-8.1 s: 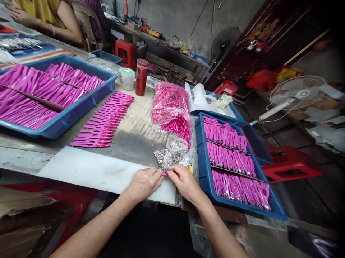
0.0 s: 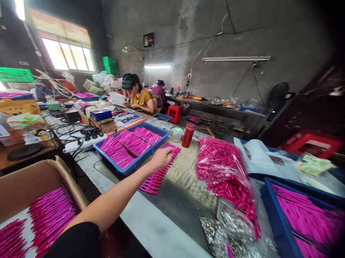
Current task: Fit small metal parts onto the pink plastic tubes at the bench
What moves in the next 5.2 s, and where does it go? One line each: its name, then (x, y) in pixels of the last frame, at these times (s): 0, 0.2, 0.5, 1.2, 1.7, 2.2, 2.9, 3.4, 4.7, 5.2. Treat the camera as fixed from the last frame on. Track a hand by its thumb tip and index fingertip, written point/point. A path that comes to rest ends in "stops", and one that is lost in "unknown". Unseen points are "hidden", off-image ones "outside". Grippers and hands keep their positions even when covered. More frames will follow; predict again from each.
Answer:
pink plastic tube piece: hidden (200, 180) (228, 254) outside outside stops
pink plastic tube piece: hidden (236, 257) outside outside outside outside stops
left hand: (171, 154)/(173, 156) (199, 185)/(199, 192) (240, 252)/outside outside outside outside outside outside outside outside

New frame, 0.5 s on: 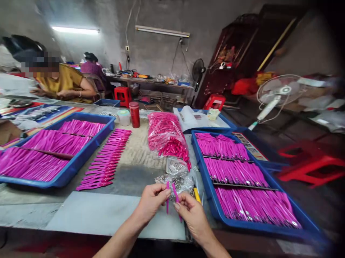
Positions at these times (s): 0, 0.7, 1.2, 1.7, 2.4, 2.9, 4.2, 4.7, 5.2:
pink plastic tube piece: (168, 196) (171, 207) (171, 210) stops
pink plastic tube piece: (176, 197) (174, 209) (174, 212) (173, 212) stops
left hand: (173, 190)/(169, 199) (176, 200)/(173, 208) (176, 203)/(174, 212) (176, 203)/(175, 211) stops
right hand: (173, 204)/(176, 205) (172, 209)/(171, 214) (172, 210)/(171, 215) (172, 210)/(171, 215) stops

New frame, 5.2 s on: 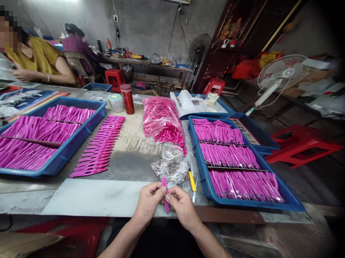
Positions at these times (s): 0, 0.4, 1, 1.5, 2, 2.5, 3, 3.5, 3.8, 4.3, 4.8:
pink plastic tube piece: (165, 194) (165, 195) (165, 195) (165, 195) (165, 195) (166, 191) (165, 190) (170, 191) (170, 192) (171, 193) (172, 185)
pink plastic tube piece: (167, 196) (167, 196) (166, 196) (166, 197) (166, 197) (167, 193) (166, 192) (172, 191) (170, 192) (172, 193) (172, 185)
left hand: (169, 188)/(168, 192) (170, 188)/(168, 192) (170, 188)/(168, 194) (169, 188)/(167, 197) (169, 187)/(166, 196) (171, 183)/(168, 190) (169, 185)/(167, 192) (170, 195)/(174, 198) (169, 196)/(172, 198) (171, 197)/(171, 203) (174, 189)/(176, 185)
right hand: (164, 193)/(166, 199) (165, 194)/(166, 200) (164, 194)/(166, 200) (164, 195)/(166, 202) (163, 195)/(167, 200) (165, 190)/(170, 195) (167, 191)/(168, 195) (173, 191)/(169, 195) (172, 193)/(169, 199) (174, 194)/(172, 201) (176, 180)/(176, 188)

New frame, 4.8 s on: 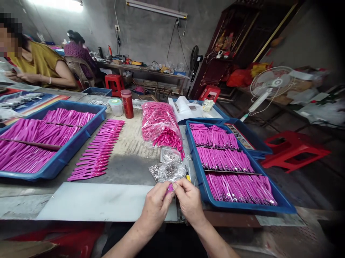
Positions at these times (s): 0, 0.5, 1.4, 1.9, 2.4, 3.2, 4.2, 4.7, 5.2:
pink plastic tube piece: (170, 188) (161, 178) (158, 176) (157, 177) (162, 189) (162, 193) (164, 198) (165, 199) (166, 200)
glossy dark pink cap: hidden hidden (167, 136) (170, 163) (173, 186) (171, 192) (170, 197) (171, 198) (172, 200)
left hand: (172, 191)/(174, 188) (160, 181)/(161, 180) (156, 178)/(159, 177) (156, 181)/(159, 177) (160, 193)/(162, 189) (159, 197)/(161, 193) (162, 200)/(162, 197) (164, 203)/(163, 201) (166, 204)/(167, 199)
right hand: (174, 183)/(174, 191) (171, 165)/(172, 172) (167, 139)/(168, 140) (170, 164)/(167, 164) (174, 187)/(170, 186) (173, 192)/(170, 196) (171, 192)/(176, 204) (169, 201)/(167, 202) (169, 203)/(166, 202)

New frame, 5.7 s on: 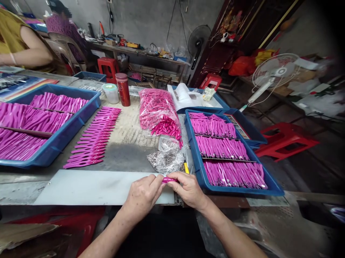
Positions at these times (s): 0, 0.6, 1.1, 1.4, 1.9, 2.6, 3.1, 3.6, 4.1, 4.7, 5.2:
glossy dark pink cap: (170, 180) (170, 182) (170, 180) (169, 179) (164, 175) (164, 176) stops
left hand: (163, 184)/(163, 181) (163, 186)/(163, 184) (163, 184)/(163, 182) (162, 183)/(163, 180) (158, 178)/(157, 177) (159, 178)/(157, 179) (159, 179)/(157, 180) (158, 179)/(156, 180) (158, 179)/(157, 179) (158, 179)/(156, 180) (159, 179)/(156, 182)
right hand: (168, 182)/(165, 181) (169, 184)/(165, 182) (168, 182)/(165, 181) (167, 181)/(164, 179) (174, 161)/(170, 162) (169, 160)/(169, 163) (171, 161)/(169, 162) (170, 160)/(169, 162) (170, 159)/(169, 164) (168, 164)/(170, 170) (165, 174)/(167, 180)

